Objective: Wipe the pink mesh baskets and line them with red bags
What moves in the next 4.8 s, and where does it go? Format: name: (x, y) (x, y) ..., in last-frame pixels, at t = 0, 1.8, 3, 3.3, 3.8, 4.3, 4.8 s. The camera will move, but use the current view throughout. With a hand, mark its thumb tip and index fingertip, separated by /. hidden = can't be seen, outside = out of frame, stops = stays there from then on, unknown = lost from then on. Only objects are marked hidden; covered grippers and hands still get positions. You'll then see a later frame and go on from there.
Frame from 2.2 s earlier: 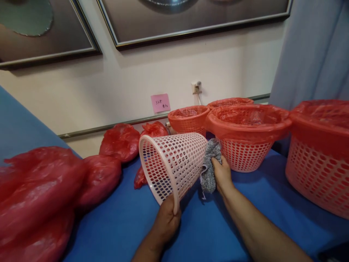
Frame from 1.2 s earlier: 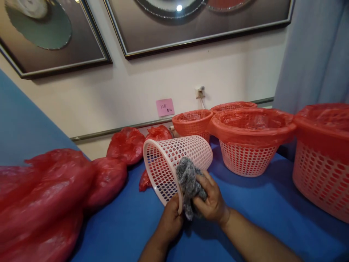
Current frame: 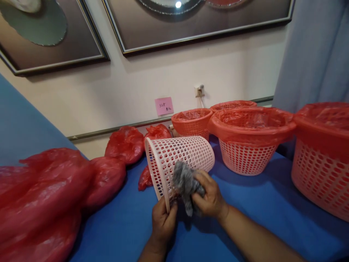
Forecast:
pink mesh basket: (177, 164) (170, 163) stops
grey cleaning cloth: (187, 185) (195, 173) (182, 182) (205, 175) (202, 176) (180, 190) (205, 173)
left hand: (176, 201)/(179, 198) (184, 206)/(182, 185) (175, 206)/(181, 197) (173, 209)/(182, 199) (172, 210)/(181, 197) (175, 192)/(174, 180) (176, 193)/(179, 184)
right hand: (195, 190)/(189, 174) (197, 177)/(196, 160) (187, 194)/(176, 183) (209, 167)/(207, 153) (204, 171)/(202, 157) (188, 204)/(176, 189) (207, 167)/(206, 154)

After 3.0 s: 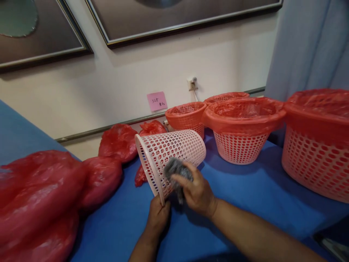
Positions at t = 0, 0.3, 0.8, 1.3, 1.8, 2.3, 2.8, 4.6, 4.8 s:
pink mesh basket: (169, 157) (168, 159) (169, 159) (167, 156) (167, 158) (170, 157) (171, 155) (178, 154) (172, 153)
grey cleaning cloth: (178, 175) (201, 168) (197, 169) (176, 183) (201, 165) (200, 169) (198, 165) (182, 171) (206, 162)
left hand: (172, 199)/(178, 190) (171, 202)/(179, 192) (170, 203)/(178, 190) (171, 186)/(170, 174) (172, 187)/(176, 178) (175, 191)/(179, 179) (172, 191)/(181, 178) (173, 194)/(182, 181) (163, 194)/(173, 177)
right hand: (184, 186)/(171, 177) (204, 159)/(201, 146) (200, 164)/(197, 150) (184, 196)/(172, 183) (202, 160)/(200, 147) (202, 162)/(200, 150) (201, 163)/(199, 150) (190, 180)/(181, 164) (209, 154)/(211, 143)

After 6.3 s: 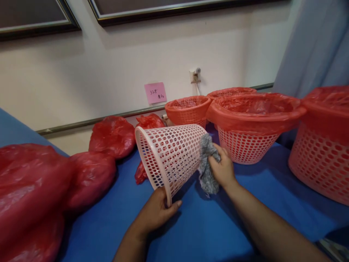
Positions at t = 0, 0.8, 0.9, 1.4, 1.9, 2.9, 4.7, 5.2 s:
pink mesh basket: (170, 156) (168, 154) (169, 156) (176, 154) (176, 151) (170, 154) hidden (173, 152)
grey cleaning cloth: (208, 164) (193, 177) (209, 162) (189, 172) (177, 192) (179, 197) (200, 166) (202, 158)
left hand: (183, 201)/(187, 182) (162, 187)/(165, 178) (166, 191)/(168, 181) (179, 197)/(187, 184) (179, 197)/(186, 187) (183, 200)/(188, 189) unknown
right hand: (210, 158)/(208, 145) (200, 178)/(192, 164) (212, 158)/(212, 144) (198, 179)/(191, 163) (188, 200)/(175, 184) (188, 211)/(173, 193) (203, 162)/(204, 146) (204, 151)/(204, 137)

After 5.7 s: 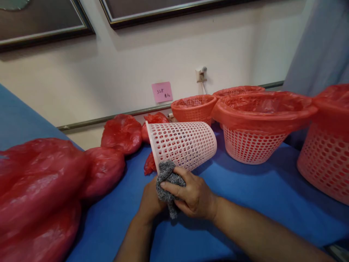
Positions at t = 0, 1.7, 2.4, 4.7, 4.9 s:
grey cleaning cloth: (169, 185) (173, 193) (176, 183) (182, 180) (177, 191)
left hand: (173, 186)/(173, 181) (171, 186)/(171, 185) (181, 190)/(183, 190) (180, 192)/(184, 189) (177, 188)/(177, 182)
right hand: (174, 199)/(160, 187) (183, 199)/(165, 187) (181, 194)/(168, 177) (189, 182)/(180, 166) (183, 201)/(168, 190)

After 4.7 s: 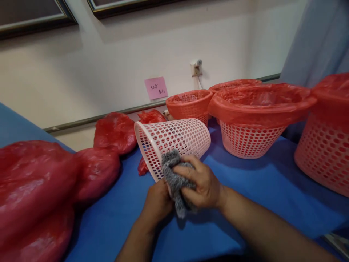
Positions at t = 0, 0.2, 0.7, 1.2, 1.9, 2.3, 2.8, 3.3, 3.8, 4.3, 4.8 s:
grey cleaning cloth: (178, 180) (173, 192) (205, 149) (204, 151) (177, 187) (210, 148) (194, 157) (178, 182) (187, 167) (173, 181) (202, 151)
left hand: (177, 191)/(181, 188) (173, 188)/(173, 182) (169, 186)/(174, 181) (172, 187)/(177, 185) (166, 184)/(169, 177) (167, 185)/(172, 181) (174, 187)/(178, 187) (176, 188)/(180, 186) (167, 183)/(169, 176) (178, 191)/(181, 191) (176, 188)/(183, 183)
right hand: (186, 182)/(175, 165) (180, 202)/(163, 191) (207, 144)/(206, 133) (207, 146)/(205, 135) (187, 184)/(170, 174) (212, 140)/(212, 134) (200, 156)/(195, 142) (185, 182)/(172, 168) (193, 165)/(185, 151) (181, 188)/(169, 169) (202, 149)/(200, 136)

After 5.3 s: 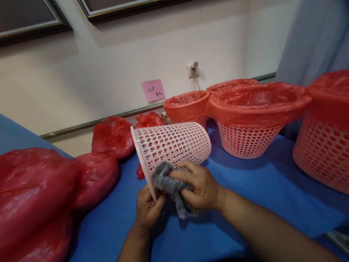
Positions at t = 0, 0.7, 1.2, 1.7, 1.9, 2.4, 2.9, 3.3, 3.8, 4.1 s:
grey cleaning cloth: (173, 186) (182, 154) (205, 149) (169, 173) (203, 152) (167, 188) (207, 150) (173, 169) (188, 161) (169, 194)
left hand: (167, 191)/(170, 186) (170, 190)/(175, 181) (171, 190)/(178, 182) unknown
right hand: (184, 187)/(168, 176) (188, 167)/(183, 146) (204, 149)/(209, 130) (184, 184)/(167, 171) (204, 149)/(201, 137) (179, 202)/(159, 190) (207, 145)/(205, 134) (186, 181)/(173, 164) (193, 163)/(186, 149) (183, 200)/(162, 196)

